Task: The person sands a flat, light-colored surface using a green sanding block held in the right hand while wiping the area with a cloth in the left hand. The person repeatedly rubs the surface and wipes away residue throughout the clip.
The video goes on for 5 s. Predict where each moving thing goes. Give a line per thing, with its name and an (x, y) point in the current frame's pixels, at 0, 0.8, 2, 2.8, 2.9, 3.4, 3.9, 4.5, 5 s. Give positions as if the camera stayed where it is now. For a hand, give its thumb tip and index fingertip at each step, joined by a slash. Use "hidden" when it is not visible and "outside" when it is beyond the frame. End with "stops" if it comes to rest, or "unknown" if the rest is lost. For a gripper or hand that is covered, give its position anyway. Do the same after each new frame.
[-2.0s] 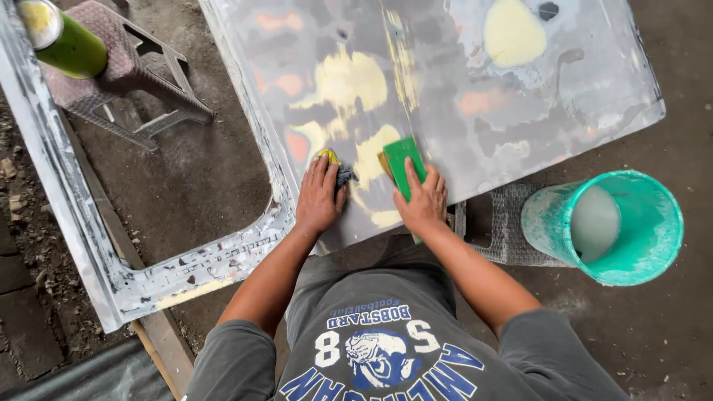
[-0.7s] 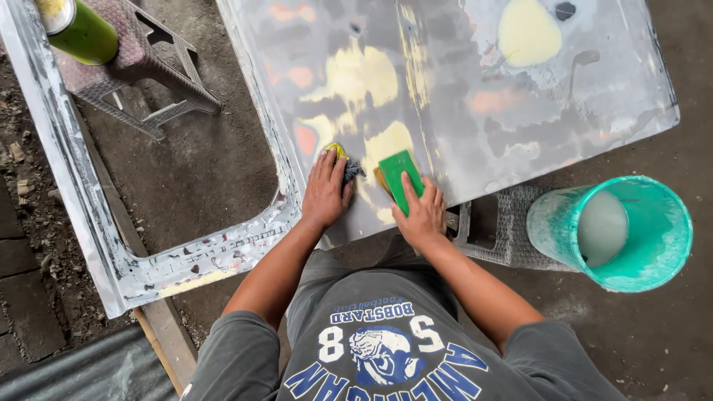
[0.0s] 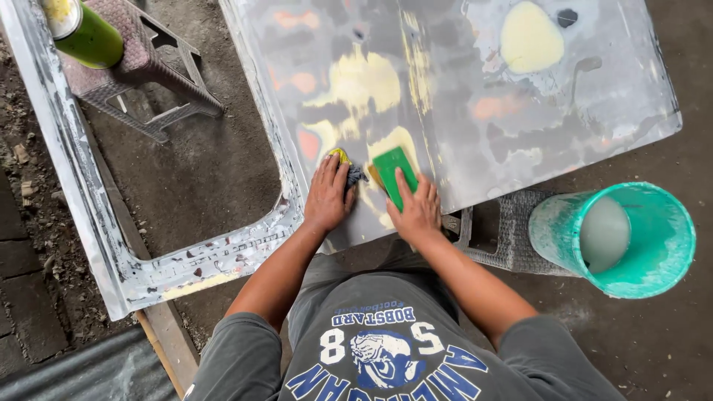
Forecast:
green sanding block: (403, 186) (382, 142) (390, 191) (378, 146) (372, 128) (393, 181) (397, 211) (405, 194) (385, 129)
right hand: (390, 204)/(400, 170) (367, 157)/(379, 121) (377, 211)/(383, 176) (365, 163)/(372, 127) (360, 148)/(367, 112) (382, 199)/(387, 162) (387, 229)/(393, 194) (392, 214)/(400, 179) (372, 151)/(382, 116)

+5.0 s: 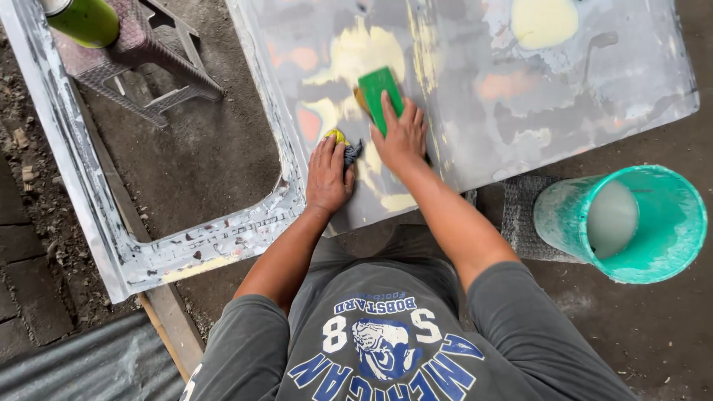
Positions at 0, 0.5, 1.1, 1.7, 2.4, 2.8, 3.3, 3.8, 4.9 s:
green sanding block: (389, 108) (384, 135) (397, 165) (402, 179) (396, 164) (394, 160) (370, 132) (371, 123) (398, 186)
grey and yellow cloth: (343, 147) (344, 146) (345, 150) (347, 156) (344, 165) (344, 160) stops
left hand: (350, 170)/(341, 143) (350, 170)/(341, 143) (352, 174)/(342, 146) (353, 178)/(343, 151) (350, 186)/(341, 158) (348, 183)/(340, 156) (347, 178)/(336, 150) stops
right hand: (375, 132)/(386, 95) (370, 154)/(378, 116) (384, 182)/(392, 146) (389, 198)/(395, 162) (388, 186)/(389, 149) (385, 185)/(387, 147) (361, 158)/(362, 120) (362, 147)/(365, 107) (390, 207)/(389, 172)

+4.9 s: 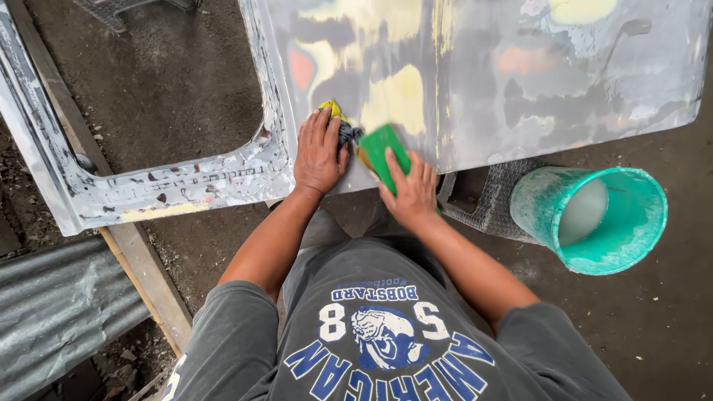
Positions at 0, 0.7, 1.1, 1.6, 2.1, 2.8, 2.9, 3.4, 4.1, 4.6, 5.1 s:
green sanding block: (396, 166) (391, 137) (387, 118) (384, 59) (382, 74) (411, 43) (412, 46) (416, 71) (386, 60) (371, 119) (377, 151)
left hand: (343, 146)/(336, 115) (344, 146)/(336, 115) (343, 147)/(336, 116) (343, 147)/(335, 115) (344, 148)/(337, 116) (344, 148)/(337, 115) (344, 149)/(336, 116) (343, 148)/(336, 117) (342, 148)/(334, 117) (333, 153)/(323, 123) (333, 154)/(322, 125)
right hand: (382, 186)/(389, 150) (377, 157)/(391, 116) (372, 141)/(387, 96) (365, 83)/(387, 38) (365, 95)/(384, 50) (388, 65)/(415, 20) (392, 63)/(420, 17) (396, 88)/(424, 45) (367, 80)/(388, 33) (357, 141)/(367, 99) (362, 171)/(368, 130)

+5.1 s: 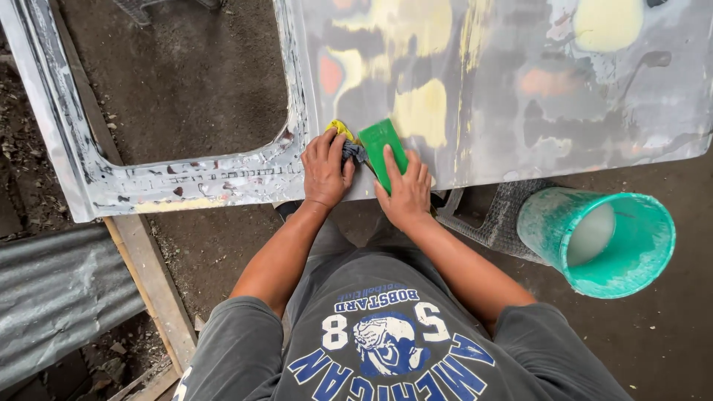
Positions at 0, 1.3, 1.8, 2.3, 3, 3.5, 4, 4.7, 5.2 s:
green sanding block: (392, 163) (446, 127) (469, 123) (467, 125) (464, 126) (462, 128) (456, 127) stops
grey and yellow cloth: (346, 143) (355, 78) stops
left hand: (348, 163)/(341, 135) (425, 83)/(422, 37) (437, 89)/(433, 37) (432, 139)/(434, 91) (408, 210)/(421, 169) (412, 190)/(414, 140) (398, 169)/(406, 124) (412, 177)/(424, 139) (410, 167)/(410, 119)
right hand: (376, 181)/(386, 142) (422, 139)/(456, 107) (445, 132)/(484, 102) (443, 131)/(482, 102) (439, 134)/(477, 104) (437, 136)/(475, 106) (431, 136)/(467, 104) stops

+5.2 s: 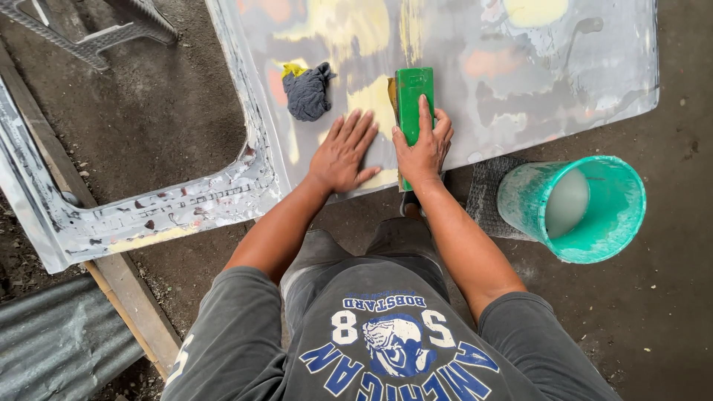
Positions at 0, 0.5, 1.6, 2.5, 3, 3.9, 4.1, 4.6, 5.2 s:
green sanding block: (417, 119) (410, 117) (386, 164) (361, 75) (363, 93) (363, 129) (369, 156) (369, 157) (373, 135)
grey and yellow cloth: (306, 91) (306, 91) (336, 128) (304, 112) stops
left hand: (379, 167)/(373, 120) (365, 195)/(365, 152) (340, 147)/(329, 121) (303, 131)/(283, 112) (308, 127)/(280, 111) stops
right hand: (394, 132)/(423, 95) (390, 132)/(417, 94) (369, 177)/(384, 141) (345, 93)/(362, 52) (343, 109)/(359, 67) (351, 147)/(362, 107) (356, 174)/(365, 137) (355, 177)/(366, 139) (362, 156)/(369, 118)

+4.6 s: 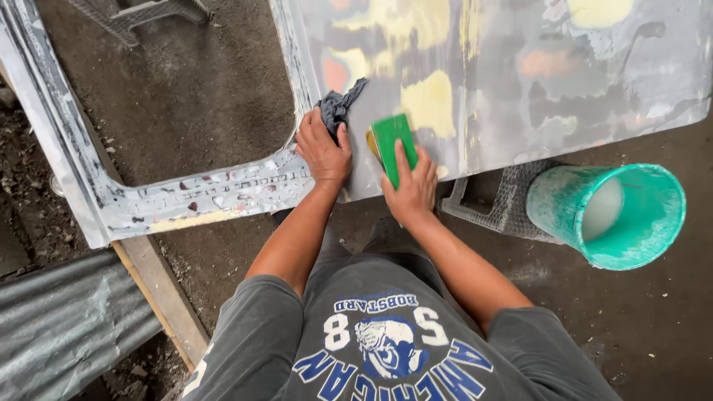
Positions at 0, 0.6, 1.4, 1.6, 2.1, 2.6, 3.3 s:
green sanding block: (400, 159) (406, 137) (410, 166) (415, 70) (407, 159) (412, 152) (413, 157)
grey and yellow cloth: (335, 108) (334, 108) (335, 110) (338, 106) (338, 110) (341, 112) (348, 50)
left hand: (342, 127)/(315, 108) (341, 127)/(314, 108) (341, 128)/(315, 110) (342, 126)/(317, 106) (343, 131)/(318, 113) (347, 133)/(323, 112) (349, 69)/(341, 31)
right hand: (384, 178)/(399, 141) (392, 157)/(404, 120) (398, 186)/(393, 156) (399, 92)/(404, 53) (395, 179)/(396, 147) (399, 170)/(403, 138) (402, 178)/(408, 145)

